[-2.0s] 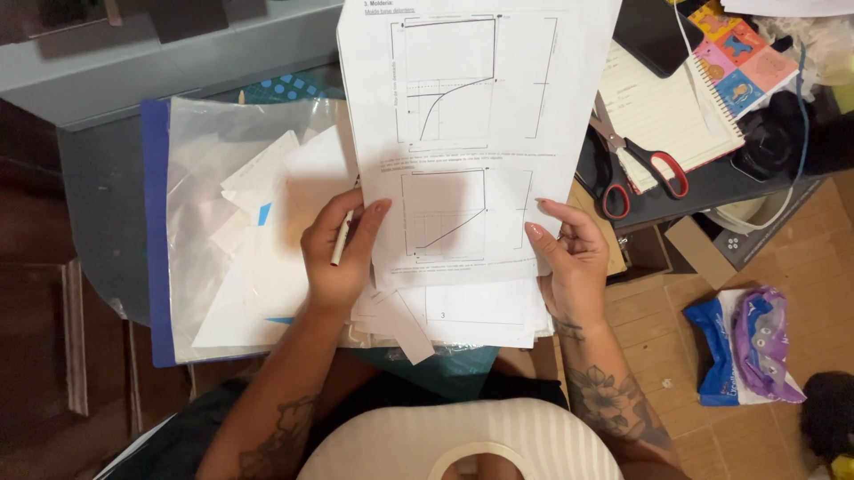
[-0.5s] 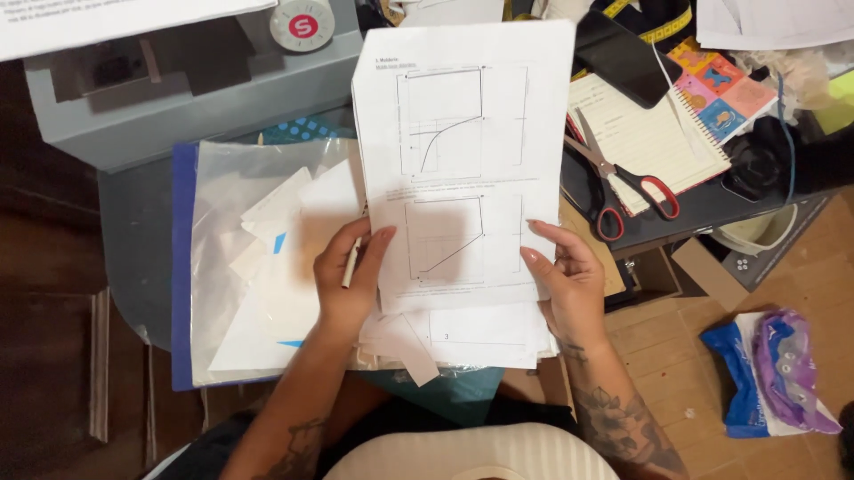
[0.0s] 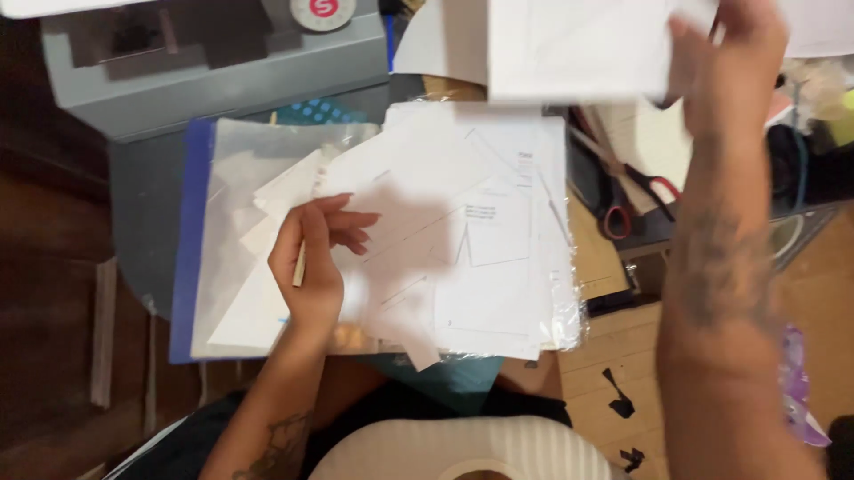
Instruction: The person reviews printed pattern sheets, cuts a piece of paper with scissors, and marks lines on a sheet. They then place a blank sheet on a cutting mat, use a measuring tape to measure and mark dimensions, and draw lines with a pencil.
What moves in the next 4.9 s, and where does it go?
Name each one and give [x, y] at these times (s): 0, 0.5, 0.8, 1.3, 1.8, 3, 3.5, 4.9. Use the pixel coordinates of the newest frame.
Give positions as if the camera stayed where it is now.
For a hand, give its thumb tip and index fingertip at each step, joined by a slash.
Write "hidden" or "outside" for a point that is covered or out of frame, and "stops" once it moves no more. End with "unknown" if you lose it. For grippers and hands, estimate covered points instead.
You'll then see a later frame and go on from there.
white pencil with red pattern: [300, 259] [273, 200] [300, 153] [217, 275] [195, 330] [178, 242] [190, 274] [203, 278]
hand-drawn paper pattern piece: [398, 213] [398, 213] [386, 219] [339, 228] [272, 280] [295, 179] [313, 199] [324, 200]
red and black scissors: [618, 171] [618, 171] [618, 171] [618, 171] [618, 171] [521, 365] [526, 360] [534, 354]
left hand: [309, 210]/[345, 204] [320, 218]/[307, 190] [367, 201]/[325, 151] [269, 261]/[251, 271] [246, 290]/[235, 275] [210, 169]/[183, 122] [232, 188]/[241, 210] [244, 192]/[257, 216]

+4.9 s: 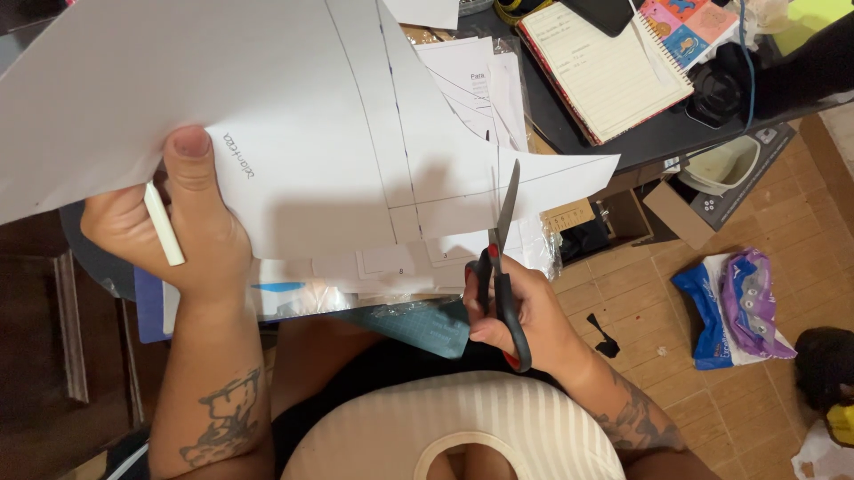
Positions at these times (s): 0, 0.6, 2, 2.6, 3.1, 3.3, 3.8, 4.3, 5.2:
white pencil with red pattern: [161, 220] [161, 221] [199, 158] [306, 120] [292, 120] [405, 196] [376, 133] [331, 163] [354, 173]
hand-drawn paper pattern piece: [274, 131] [274, 132] [289, 101] [381, 154] [399, 167] [410, 162] stops
red and black scissors: [495, 253] [495, 247] [490, 180] [637, 242] [686, 240] [595, 211] [551, 128] [536, 104] [536, 104]
small tapered paper scrap: hidden hidden [558, 207] [564, 207] [630, 243] [549, 251] hidden hidden hidden
left hand: [188, 124]/[210, 160] [189, 124]/[203, 201] [232, 90]/[224, 85] [352, 124]/[341, 121] [347, 150]/[342, 130] [449, 258]/[443, 196] [402, 176]/[401, 161] [353, 145]/[365, 162] [392, 193]/[388, 215]
right hand: [475, 334]/[476, 306] [459, 311]/[479, 304] [462, 221]/[477, 267] [566, 233]/[591, 243] [586, 246]/[604, 234] [510, 259]/[522, 241] [543, 173]/[574, 146] [495, 170]/[484, 145] [424, 277]/[406, 218]

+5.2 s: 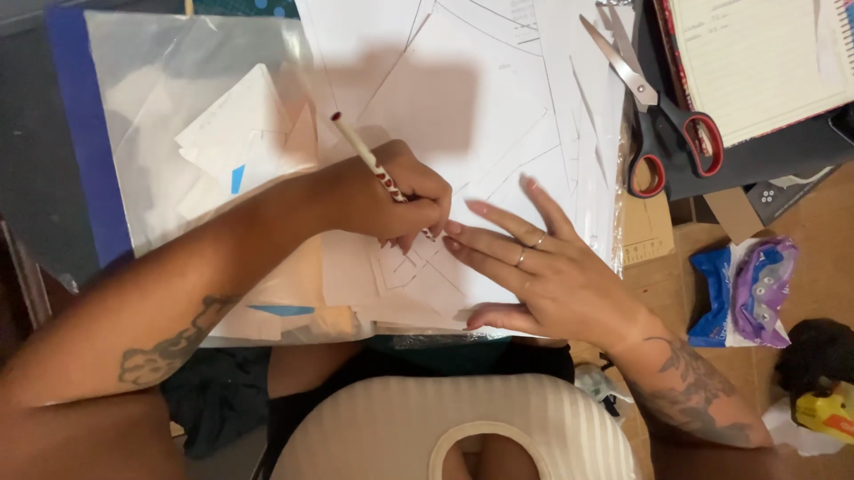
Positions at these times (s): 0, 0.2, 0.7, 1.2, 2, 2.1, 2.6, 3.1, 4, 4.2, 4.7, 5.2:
white pencil with red pattern: [383, 176] [372, 177] [378, 181] [378, 178] [376, 178] [376, 178] [376, 176] [354, 141] [318, 134] [334, 178] [338, 186] [338, 149]
hand-drawn paper pattern piece: [454, 149] [454, 149] [454, 149] [454, 149] [454, 149] [454, 149] [454, 149] [454, 149] [434, 166] [425, 206] [441, 164] [454, 137]
left hand: [432, 209]/[423, 240] [424, 206]/[424, 236] [425, 208]/[416, 233] [417, 206]/[419, 236] [416, 203]/[419, 233] [415, 202]/[421, 233] [418, 203]/[425, 231] [423, 162]/[439, 187] [410, 135]/[403, 104] [427, 156]/[450, 145] [418, 192]/[423, 138] [428, 172]/[419, 109]
right hand: [461, 324]/[446, 245] [457, 327]/[437, 250] [451, 332]/[433, 252] [451, 332]/[433, 251] [450, 334]/[433, 253] [450, 332]/[433, 253] [451, 333]/[433, 254] [451, 329]/[435, 248] [491, 206]/[500, 189] [452, 205]/[488, 194] [445, 217]/[489, 185] [518, 209]/[573, 137]

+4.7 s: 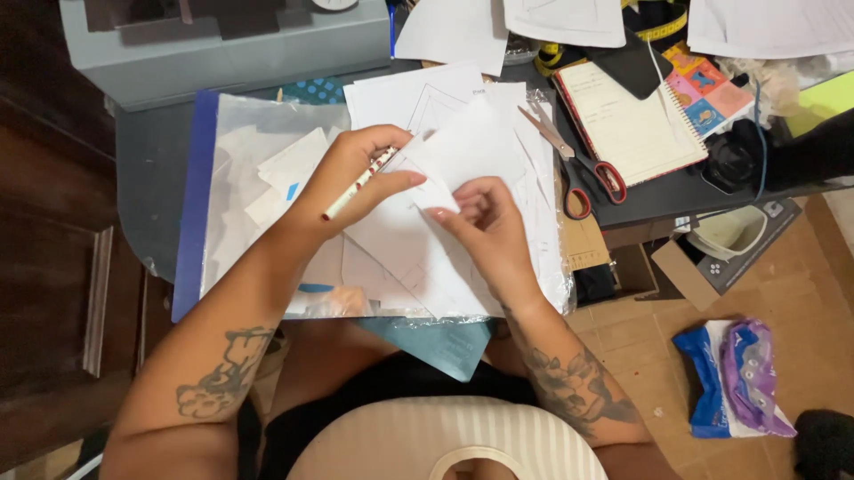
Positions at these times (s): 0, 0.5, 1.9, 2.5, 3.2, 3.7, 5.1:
white pencil with red pattern: [368, 175] [369, 157] [369, 207] [169, 153] outside outside [347, 281]
hand-drawn paper pattern piece: [434, 187] [443, 174] [473, 172] [344, 63] outside outside hidden
stack of printed pattern sheets: [460, 247] [460, 247] [460, 247] [460, 247] [460, 247] [460, 247] [440, 201]
left hand: [418, 180]/[422, 148] [425, 172]/[419, 138] [432, 187]/[434, 178] [266, 107]/[256, 76] outside outside [378, 258]/[349, 227]
right hand: [436, 209]/[465, 192] [486, 208]/[521, 169] [497, 228]/[526, 185] [573, 246]/[561, 236] [554, 252]/[546, 250] [580, 250]/[571, 252] [507, 254]/[535, 225]

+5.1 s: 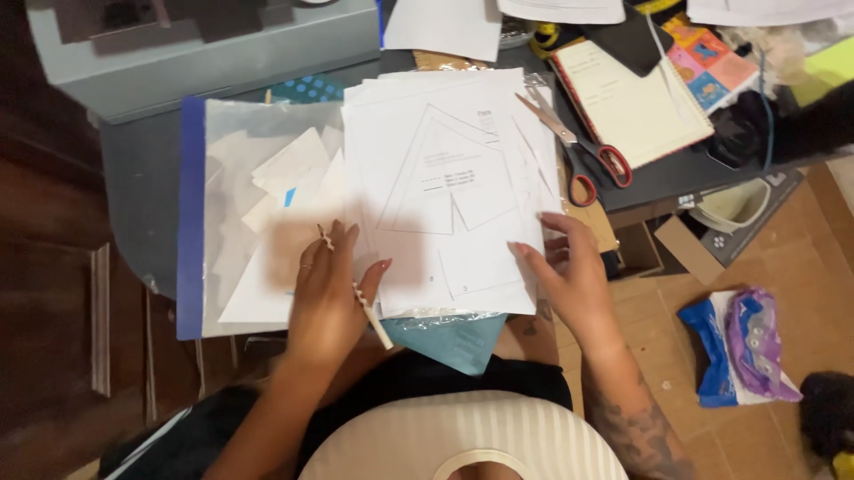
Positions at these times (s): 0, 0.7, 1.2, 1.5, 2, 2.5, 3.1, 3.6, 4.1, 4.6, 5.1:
white pencil with red pattern: [355, 287] [357, 284] [172, 317] [137, 335] [121, 352] [184, 349] [235, 345] [288, 339] [518, 308] [558, 307] [371, 260]
blue folder with plastic sleeves: [358, 213] [358, 213] [371, 211] [363, 210] [365, 208] [373, 200] [381, 200] [395, 200] [466, 191] [471, 201] [473, 204]
left hand: [385, 261]/[354, 232] [379, 245]/[366, 230] [211, 290]/[165, 279] [179, 290]/[172, 285] [167, 287]/[152, 278] [244, 282]/[221, 281] [296, 288]/[284, 278] [342, 281]/[325, 279] [519, 303]/[522, 288] [546, 285]/[553, 290] [411, 244]/[360, 205]
right hand: [516, 248]/[544, 216] [518, 260]/[548, 221] [420, 338]/[411, 265] [385, 343]/[362, 271] [384, 330]/[375, 262] [385, 326]/[381, 270] [395, 313]/[390, 255] [413, 295]/[405, 250] [559, 229]/[563, 204] [569, 217]/[562, 203] [552, 214]/[549, 202]

